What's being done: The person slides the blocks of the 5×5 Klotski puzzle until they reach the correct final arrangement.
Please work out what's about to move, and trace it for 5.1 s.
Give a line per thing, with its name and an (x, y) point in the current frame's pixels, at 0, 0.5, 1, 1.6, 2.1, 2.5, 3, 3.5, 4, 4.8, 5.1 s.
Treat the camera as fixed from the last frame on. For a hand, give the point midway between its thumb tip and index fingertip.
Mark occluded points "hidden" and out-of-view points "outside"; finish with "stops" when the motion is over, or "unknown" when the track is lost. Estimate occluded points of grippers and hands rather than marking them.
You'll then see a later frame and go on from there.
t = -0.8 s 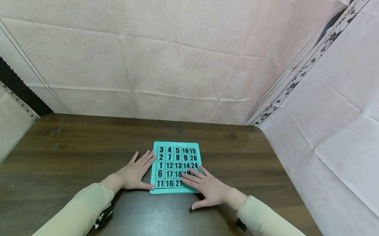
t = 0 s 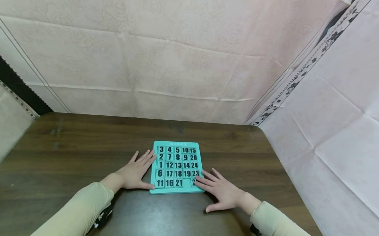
teal number tile 22: (195, 183) (187, 183) stops
teal number tile 23: (195, 174) (195, 174) (196, 173) (196, 178) (196, 183) stops
teal number tile 24: (194, 165) (194, 165) (194, 165) (194, 165) (194, 165) (194, 165) (195, 166) (195, 168) (195, 173) stops
right hand: (197, 195) (190, 196) (195, 187) (198, 189) (199, 195) (199, 193) (195, 176) (194, 178) (195, 184) (195, 170) unknown

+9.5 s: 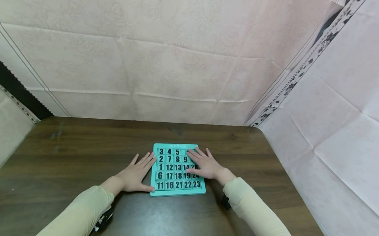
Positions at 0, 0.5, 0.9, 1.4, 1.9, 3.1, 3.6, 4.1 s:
teal number tile 4: (169, 152) (169, 152) (169, 152) (169, 152) (169, 152) (170, 152) (173, 152) (178, 152)

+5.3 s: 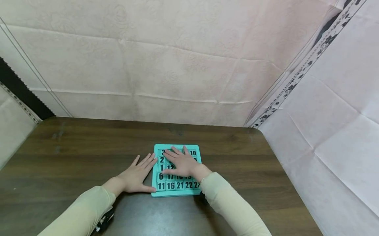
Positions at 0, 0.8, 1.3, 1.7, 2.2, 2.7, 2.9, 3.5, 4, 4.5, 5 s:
teal number tile 2: (162, 160) (162, 160) (162, 160) hidden hidden hidden (162, 152) stops

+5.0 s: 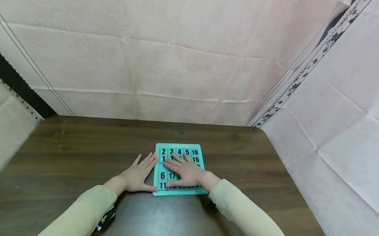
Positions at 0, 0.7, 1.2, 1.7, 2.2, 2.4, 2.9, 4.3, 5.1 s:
teal number tile 6: (162, 176) hidden hidden hidden (163, 167) stops
teal number tile 11: (163, 186) (163, 186) (163, 186) (163, 186) (163, 186) hidden hidden (163, 176) (163, 176)
teal number tile 16: (172, 185) (172, 185) (172, 185) (172, 185) hidden hidden hidden (170, 185) (162, 186)

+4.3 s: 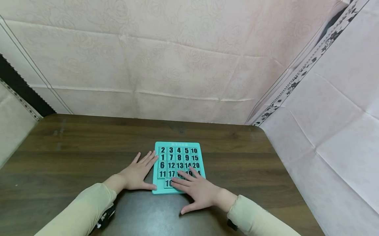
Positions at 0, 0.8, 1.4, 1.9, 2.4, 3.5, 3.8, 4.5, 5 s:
teal number tile 21: hidden hidden (180, 183) (174, 184) stops
right hand: (174, 196) (170, 192) (183, 196) (177, 197) (177, 194) (186, 197) (184, 195) (201, 195) (195, 197)

